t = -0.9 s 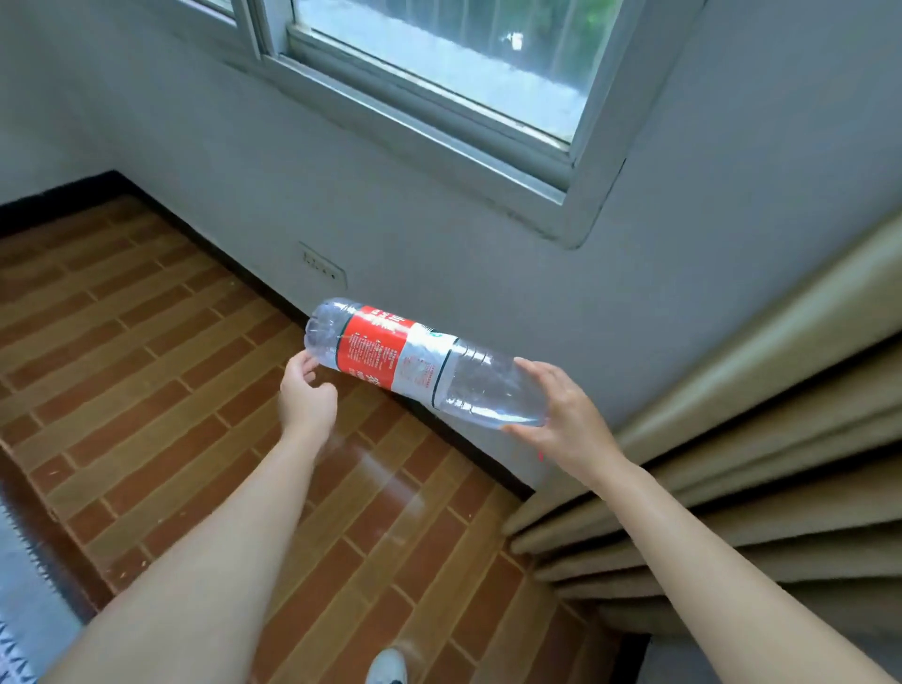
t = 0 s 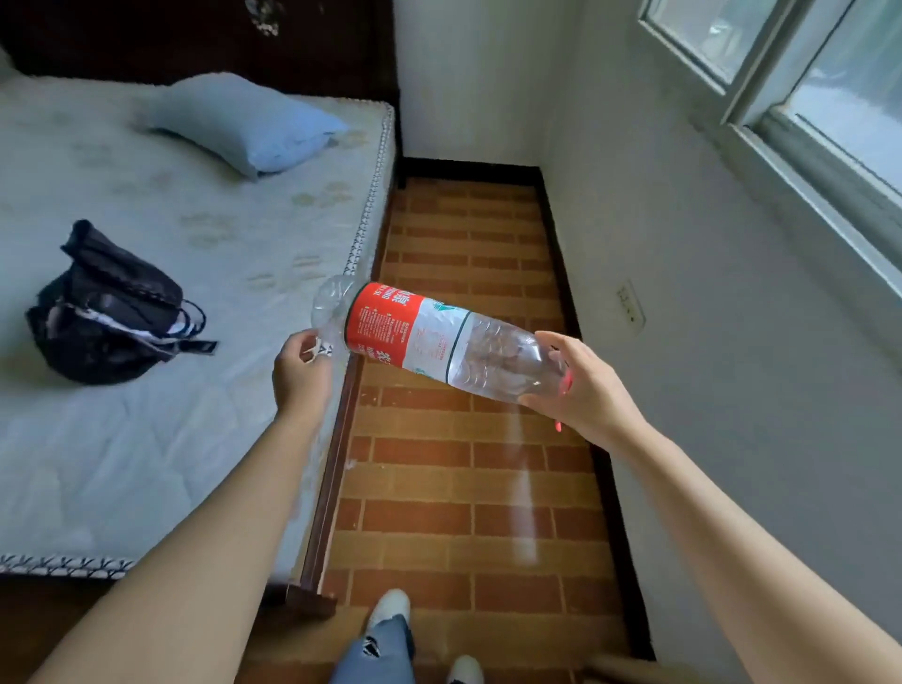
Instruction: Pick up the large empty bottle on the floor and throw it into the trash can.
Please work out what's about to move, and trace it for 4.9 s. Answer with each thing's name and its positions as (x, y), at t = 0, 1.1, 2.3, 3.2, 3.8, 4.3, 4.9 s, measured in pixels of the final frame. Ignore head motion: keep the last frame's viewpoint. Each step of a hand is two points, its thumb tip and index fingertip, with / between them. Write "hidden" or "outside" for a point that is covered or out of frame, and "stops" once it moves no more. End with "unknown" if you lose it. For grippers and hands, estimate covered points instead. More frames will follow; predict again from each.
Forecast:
large clear plastic bottle with red and white label: (443, 343) outside outside outside outside outside outside
left hand: (321, 353)/(317, 331) outside outside outside unknown
right hand: (524, 395)/(529, 343) outside outside outside outside outside outside

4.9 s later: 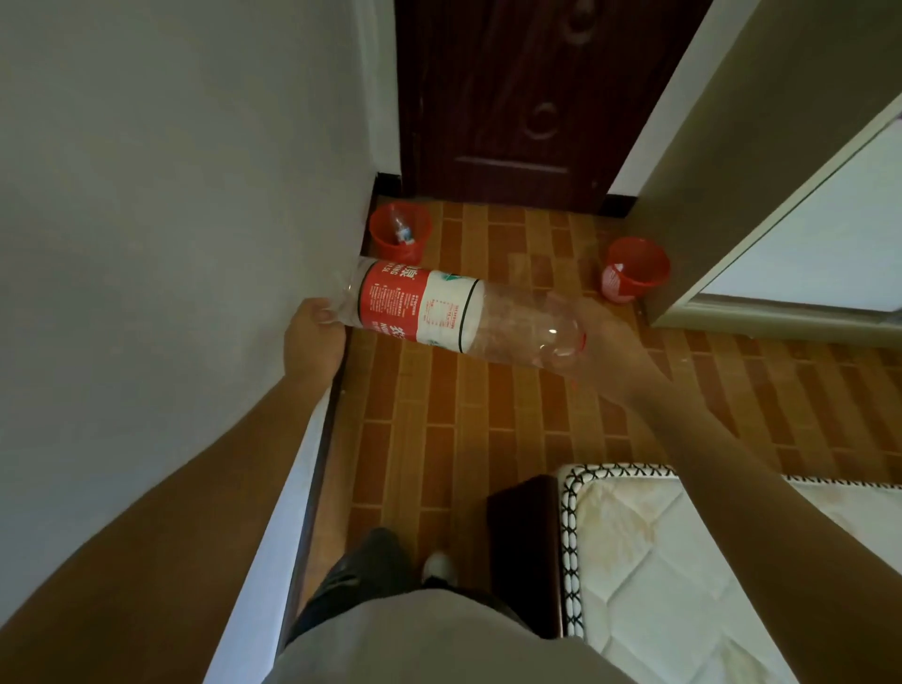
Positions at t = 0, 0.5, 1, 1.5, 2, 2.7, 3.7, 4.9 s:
large clear plastic bottle with red and white label: (462, 313) (450, 166) (454, 103) (475, 64) (472, 62) (446, 145) (419, 214) (413, 214)
left hand: (331, 309)/(335, 306) (355, 164)/(358, 169) (374, 102)/(374, 105) (407, 75)/(397, 77) (415, 88)/(400, 85) (407, 169)/(396, 166) (408, 237)/(397, 233) (406, 241)/(384, 237)
right hand: (532, 358)/(545, 292) (503, 192)/(513, 153) (497, 121)/(508, 91) (520, 72)/(518, 43) (515, 61)/(507, 36) (479, 143)/(473, 123) (440, 207)/(425, 191) (425, 203)/(415, 185)

